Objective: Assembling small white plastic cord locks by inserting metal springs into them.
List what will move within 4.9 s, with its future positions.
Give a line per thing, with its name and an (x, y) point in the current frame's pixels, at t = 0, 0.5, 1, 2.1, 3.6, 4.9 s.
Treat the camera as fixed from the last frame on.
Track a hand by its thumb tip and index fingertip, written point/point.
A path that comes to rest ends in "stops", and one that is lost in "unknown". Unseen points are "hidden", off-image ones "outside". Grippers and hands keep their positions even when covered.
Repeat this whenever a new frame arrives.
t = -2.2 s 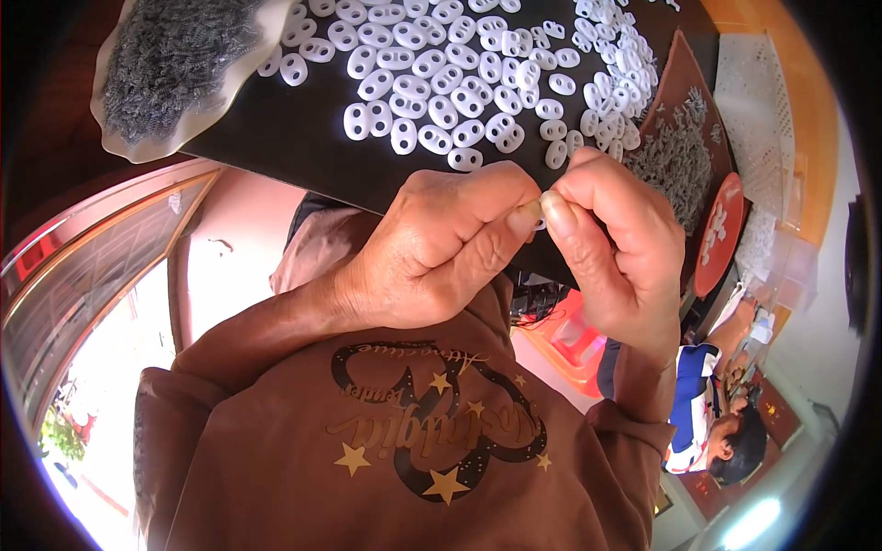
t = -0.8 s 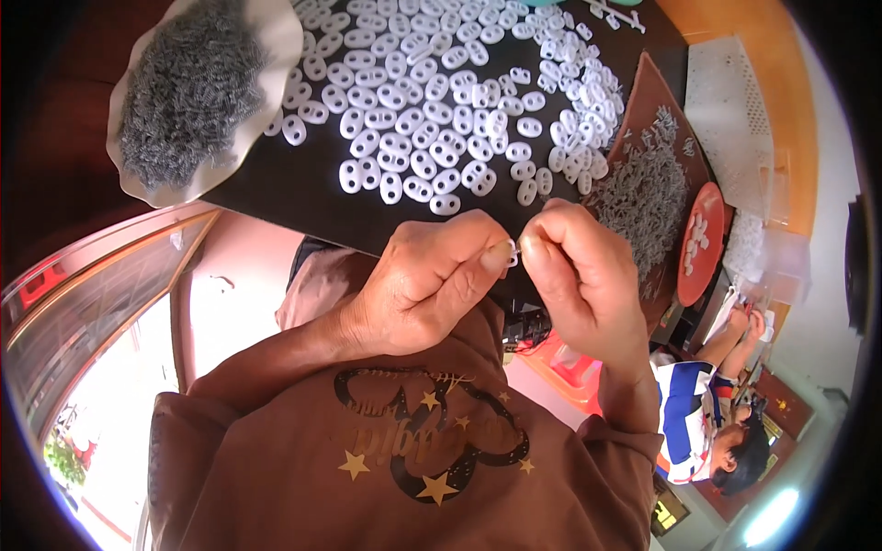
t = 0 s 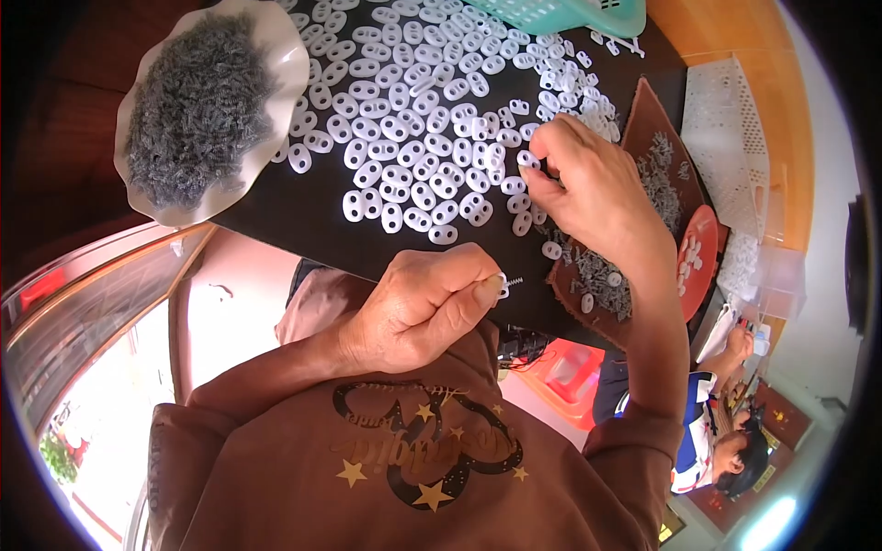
white oval cord lock housing: (528, 161) (542, 203) (529, 262) (505, 263) hidden (509, 283)
right hand: (540, 167)/(552, 152) (546, 198)/(555, 197) (532, 244)/(542, 252) (507, 249)/(518, 253) (482, 289)/(511, 291) (529, 273)/(538, 276)

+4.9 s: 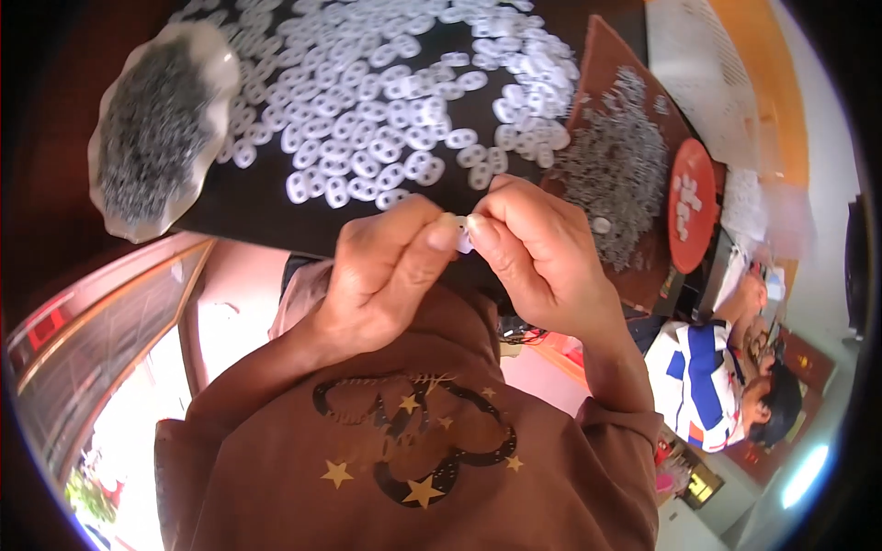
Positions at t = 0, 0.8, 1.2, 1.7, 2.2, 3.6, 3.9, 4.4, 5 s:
white plastic cord lock plunger: hidden hidden hidden hidden (454, 200) (455, 223) (465, 235) (457, 235) (447, 239)
left hand: (444, 226)/(441, 249) (473, 250)/(441, 271) (476, 255)/(438, 275) (472, 258)/(441, 276) (455, 229)/(457, 231) (458, 246)/(458, 238) (450, 238)/(453, 246) (444, 236)/(445, 245) (433, 234)/(437, 254)
right hand: (488, 222)/(500, 224) (636, 139)/(634, 135) (494, 74)/(492, 61) (482, 66)/(482, 64) (480, 210)/(469, 192) (473, 223)/(487, 215) (632, 153)/(632, 149) (630, 105)/(629, 100) (632, 93)/(632, 87)

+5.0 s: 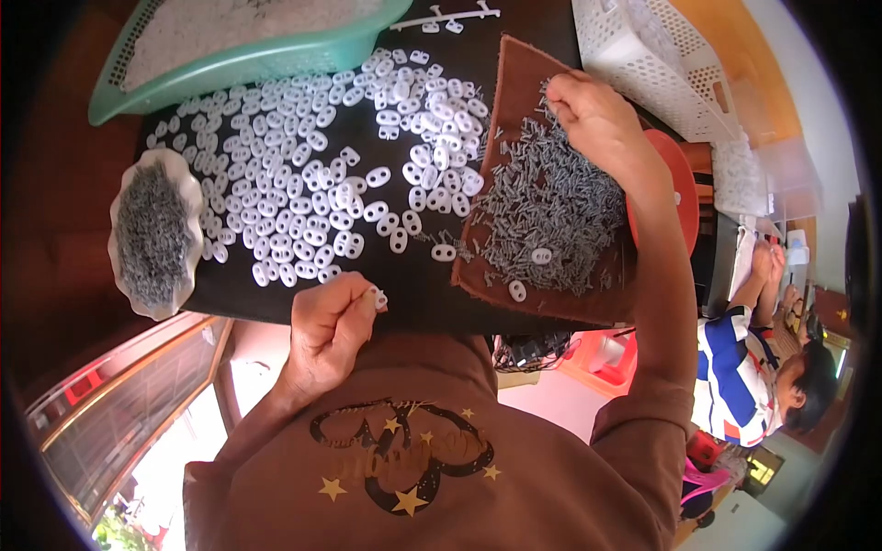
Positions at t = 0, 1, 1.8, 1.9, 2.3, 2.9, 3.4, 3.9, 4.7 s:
white plastic cord lock plunger: (379, 299) (376, 300) (354, 271) (354, 273) (350, 274) (356, 281) (354, 283) (355, 286) (351, 295)
left hand: (365, 297)/(374, 313) (365, 293)/(373, 311) (333, 268)/(365, 283) (333, 269)/(365, 284) (329, 272)/(359, 292) (345, 288)/(369, 295) (339, 293)/(366, 298) (342, 295)/(365, 302) (335, 303)/(363, 309)
right hand: (560, 104)/(558, 98) (549, 105)/(552, 105) (392, 263)/(402, 254) (391, 260)/(398, 252) (401, 259)/(388, 254) (358, 261)/(368, 263) unknown

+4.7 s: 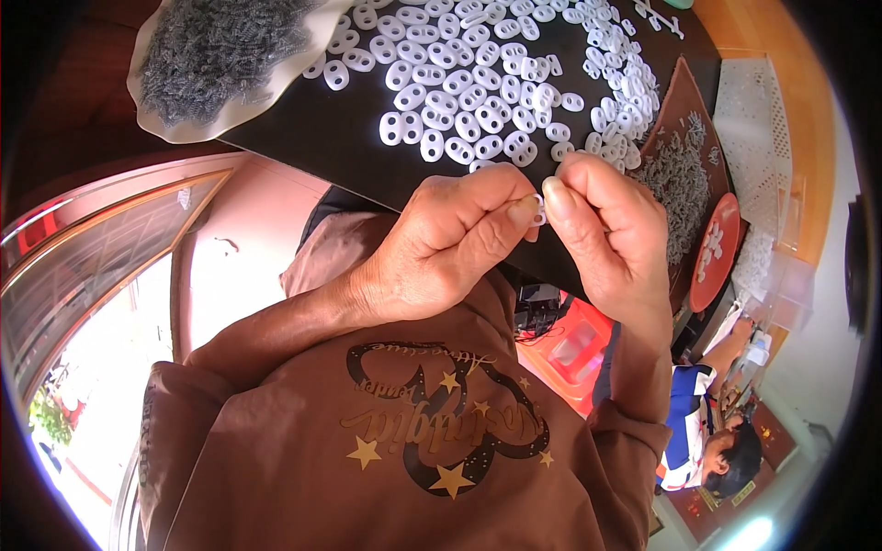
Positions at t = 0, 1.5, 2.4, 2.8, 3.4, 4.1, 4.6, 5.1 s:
white plastic cord lock plunger: (537, 209) (534, 208) (536, 220) (536, 212) (533, 211) (491, 187) (481, 186) (480, 187)
small metal spring: hidden hidden (553, 218) (553, 210) (549, 207) (504, 180) (493, 178) (491, 179)
left hand: (530, 211)/(528, 229) (526, 211)/(523, 230) (526, 220)/(522, 236) (526, 215)/(523, 231) (518, 208)/(523, 227) (476, 187)/(489, 202) (470, 179)/(480, 196) (471, 180)/(479, 204)
right hand: (546, 192)/(564, 206) (551, 195)/(560, 194) (612, 64)/(611, 52) stops

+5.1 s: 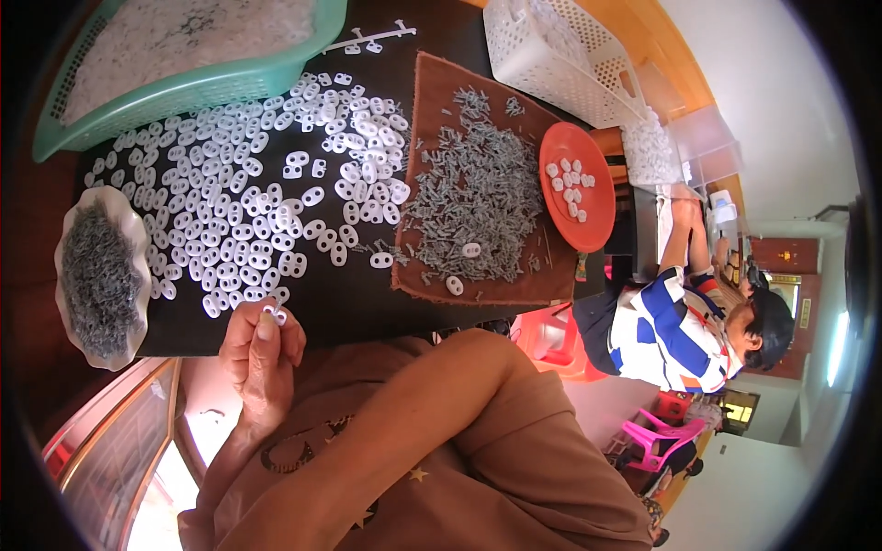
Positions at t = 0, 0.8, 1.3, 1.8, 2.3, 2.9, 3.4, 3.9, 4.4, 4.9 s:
white plastic cord lock plunger: (274, 315) (301, 306) (310, 306) (297, 302) (302, 305) (300, 303) (300, 304) (298, 305) (299, 300) (308, 309)
small metal spring: (278, 306) (307, 294) (317, 294) (304, 290) (308, 295) hidden hidden hidden hidden hidden
white oval cord lock housing: hidden hidden (265, 161) (259, 176) (314, 282) (303, 293) (306, 292) (300, 298) (305, 290) (310, 301)
left hand: (261, 318)/(284, 325) (288, 313)/(308, 316) (299, 316)/(316, 318) (285, 311)/(307, 305) (287, 313)/(310, 311) (286, 311)/(312, 317) (284, 310)/(314, 322) (283, 313)/(314, 319) (285, 312)/(313, 312) (284, 310)/(315, 319)

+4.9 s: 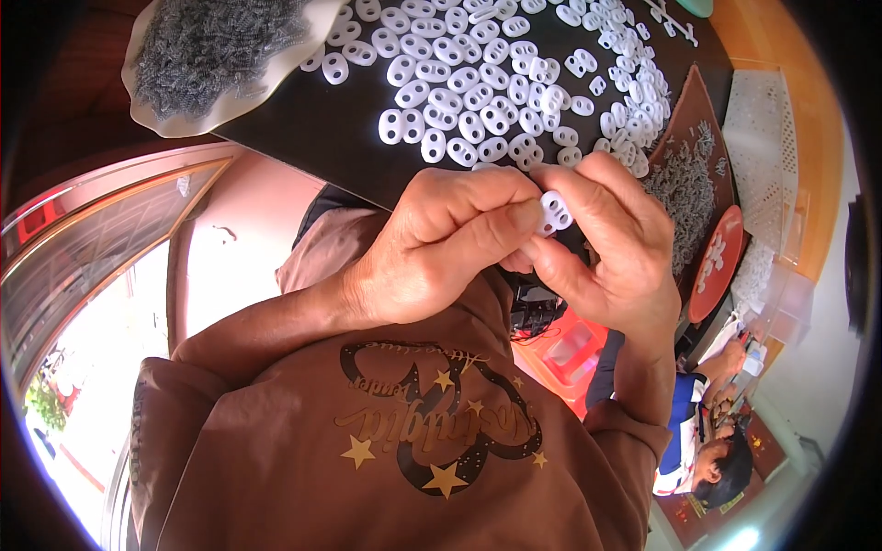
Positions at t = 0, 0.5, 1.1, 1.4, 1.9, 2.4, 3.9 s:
white plastic cord lock plunger: (544, 216) hidden hidden hidden (529, 243) (554, 233) (549, 243)
white oval cord lock housing: (555, 211) (546, 212) (543, 238) (540, 240) (534, 243) (557, 233) (550, 245)
left hand: (532, 202)/(537, 231) (535, 183)/(545, 215) (530, 222)/(503, 249) (525, 244)/(508, 246) (522, 233)/(496, 247) (551, 237)/(538, 246) (551, 222)/(520, 239)
right hand: (524, 234)/(548, 175) (504, 219)/(537, 175) (519, 238)/(556, 237) (518, 243)/(555, 255) (531, 259)/(555, 245) (564, 231)/(575, 237) (536, 248)/(565, 246)

